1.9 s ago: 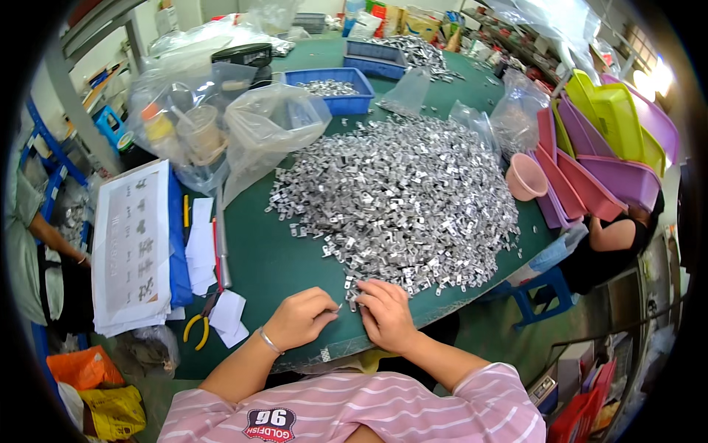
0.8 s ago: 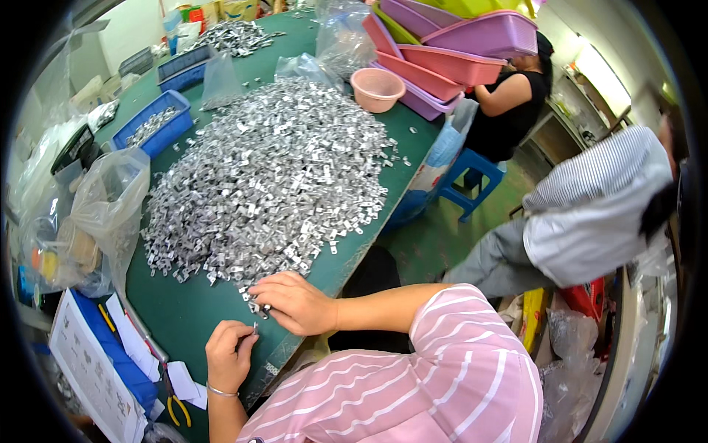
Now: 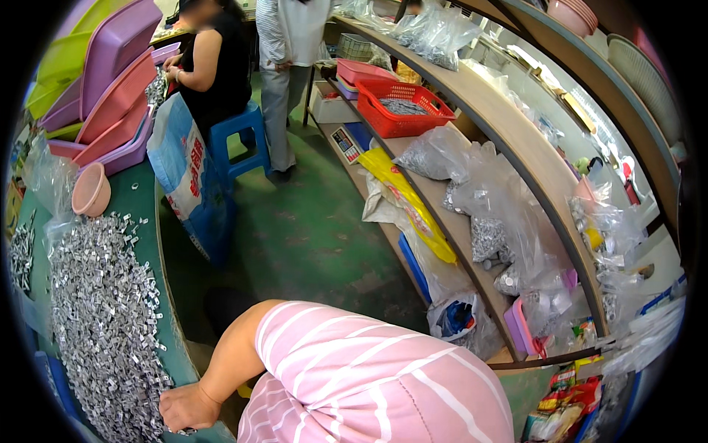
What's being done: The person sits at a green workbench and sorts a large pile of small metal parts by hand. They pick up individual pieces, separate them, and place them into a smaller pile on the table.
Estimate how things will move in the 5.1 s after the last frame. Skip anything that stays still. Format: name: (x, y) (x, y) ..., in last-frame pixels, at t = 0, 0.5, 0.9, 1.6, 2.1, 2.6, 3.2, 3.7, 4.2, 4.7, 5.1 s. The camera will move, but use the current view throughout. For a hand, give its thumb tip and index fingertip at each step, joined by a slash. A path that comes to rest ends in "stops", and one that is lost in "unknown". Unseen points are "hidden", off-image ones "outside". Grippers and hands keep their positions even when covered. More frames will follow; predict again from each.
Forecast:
left hand: outside outside (209, 435)/(204, 433) (207, 428)/(200, 427) (212, 424)/(205, 424) (214, 429)/(200, 430) (211, 429)/(200, 432) (206, 435)/(198, 434) (200, 442)/outside (215, 429)/(171, 437) (218, 432)/(173, 441)
right hand: (193, 428)/(183, 427) (197, 426)/(186, 433) (198, 417)/(186, 425) (207, 418)/(194, 428) (207, 417)/(191, 423) (207, 422)/(195, 426) (213, 427)/(196, 427) (198, 417)/(182, 419) (164, 406)/(145, 408) (169, 414)/(149, 414) (168, 419)/(152, 420)

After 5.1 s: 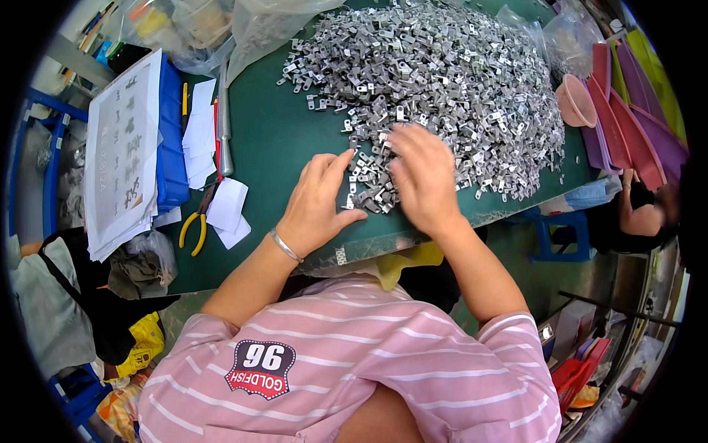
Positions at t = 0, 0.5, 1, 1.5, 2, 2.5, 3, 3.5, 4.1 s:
yellow and clear plastic bag: (393, 266) (393, 266) (393, 266) (393, 266) (393, 266) (389, 269) (386, 277) (415, 255) (384, 273)
left hand: (356, 217)/(350, 149) (360, 213)/(350, 153) (346, 184)/(324, 136) (353, 191)/(303, 123) (360, 198)/(354, 163) (362, 285)/(378, 263) (346, 300)/(364, 295) (388, 276)/(387, 271) (377, 214)/(371, 198)
right hand: (392, 164)/(392, 137) (364, 186)/(353, 158) (329, 54)/(335, 36) (331, 122)/(323, 102) (394, 183)/(379, 164) (408, 269)/(396, 258) (428, 274)/(413, 274) (422, 192)/(426, 178) (403, 196)/(399, 188)

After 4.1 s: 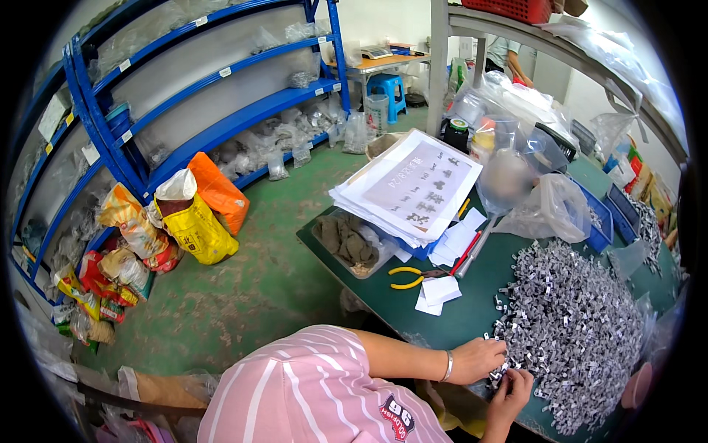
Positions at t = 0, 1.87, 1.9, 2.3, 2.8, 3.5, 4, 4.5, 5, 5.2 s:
left hand: (485, 377)/(494, 364) (460, 374)/(475, 363) (460, 374)/(475, 364) (465, 372)/(472, 368) (464, 397)/(476, 390) (469, 377)/(479, 369) (463, 376)/(483, 363) (440, 402)/(453, 398) (410, 414)/(417, 418) (408, 415)/(415, 419)
right hand: (507, 379)/(510, 372) (502, 395)/(511, 385) (500, 396)/(511, 384) (497, 397)/(510, 386) (481, 406)/(487, 398) (490, 399)/(499, 395) (478, 401)/(496, 394) (491, 386)/(495, 381) (480, 397)/(481, 393) (480, 390)/(486, 380)

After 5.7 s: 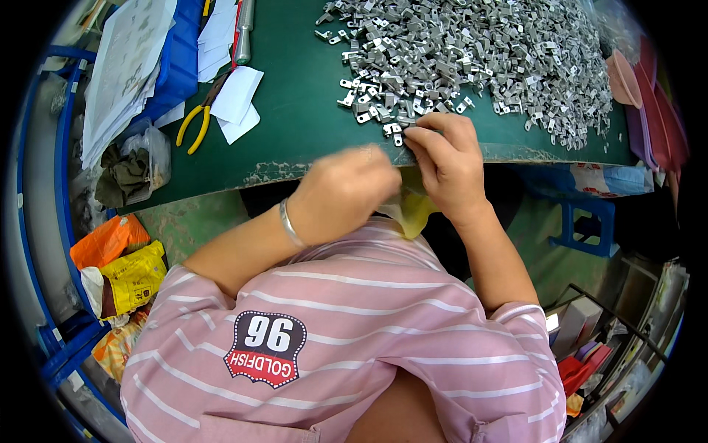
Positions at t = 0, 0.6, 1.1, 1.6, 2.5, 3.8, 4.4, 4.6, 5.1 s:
left hand: (387, 192)/(390, 184) (372, 148)/(380, 131) (373, 163)/(389, 152) (393, 159)/(400, 140) (376, 178)/(395, 160) (384, 159)/(389, 149) outside outside (399, 142)/(401, 121)
right hand: (414, 142)/(409, 128) (424, 167)/(426, 154) (434, 139)/(438, 125) (419, 149)/(421, 138) (410, 137)/(407, 120) (416, 195)/(407, 179) (426, 125)/(423, 114) (417, 135)/(417, 118) (415, 136)/(417, 119)

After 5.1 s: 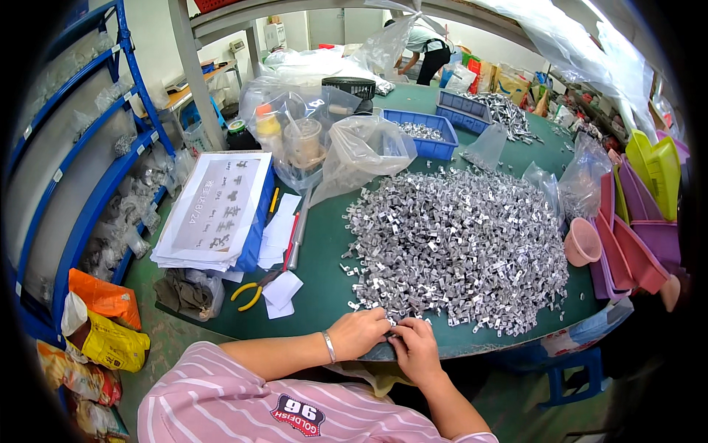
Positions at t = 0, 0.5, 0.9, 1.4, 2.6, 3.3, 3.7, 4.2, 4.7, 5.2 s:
small metal bracket: hidden hidden hidden hidden hidden (386, 331) (408, 337) hidden hidden hidden
left hand: (382, 342)/(385, 329) (370, 334)/(374, 321) (359, 384)/(374, 376) (353, 413)/(374, 412) (372, 338)/(378, 327) (358, 344)/(363, 339) (351, 344)/(355, 335) (367, 364)/(371, 351) (367, 354)/(371, 341) (361, 336)/(366, 330)
right hand: (392, 339)/(394, 329) (402, 335)/(401, 331) (389, 384)/(393, 380) (401, 350)/(402, 339) (398, 339)/(398, 333) (386, 337)/(391, 336) (408, 342)/(410, 333) (383, 375)/(381, 367) (389, 356)/(384, 346) (385, 360)/(388, 352)

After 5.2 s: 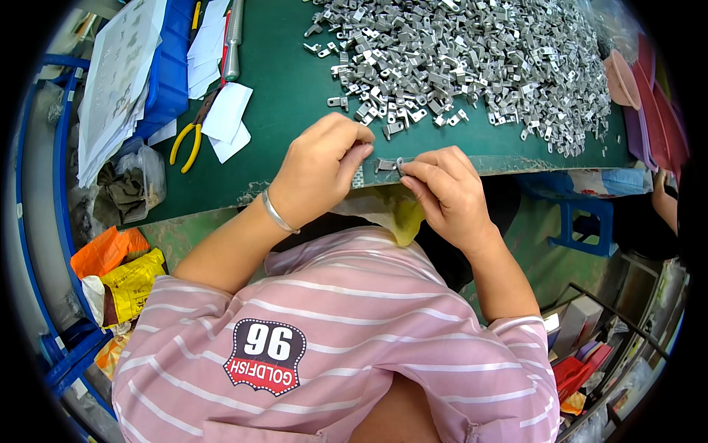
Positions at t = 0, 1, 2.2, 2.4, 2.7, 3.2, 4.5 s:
small metal bracket: hidden hidden (409, 164) (405, 161) (381, 160) (369, 165) hidden
left hand: (362, 150)/(367, 140) (362, 173)/(372, 145) (389, 197)/(399, 178) (398, 168)/(399, 154) (375, 158)/(383, 149) (356, 178)/(362, 159) (362, 156)/(378, 148)
right hand: (405, 183)/(408, 170) (389, 181)/(388, 146) (431, 167)/(437, 148) (418, 164)/(415, 145) (424, 161)/(423, 148) (426, 145)/(429, 135) (440, 136)/(441, 133)

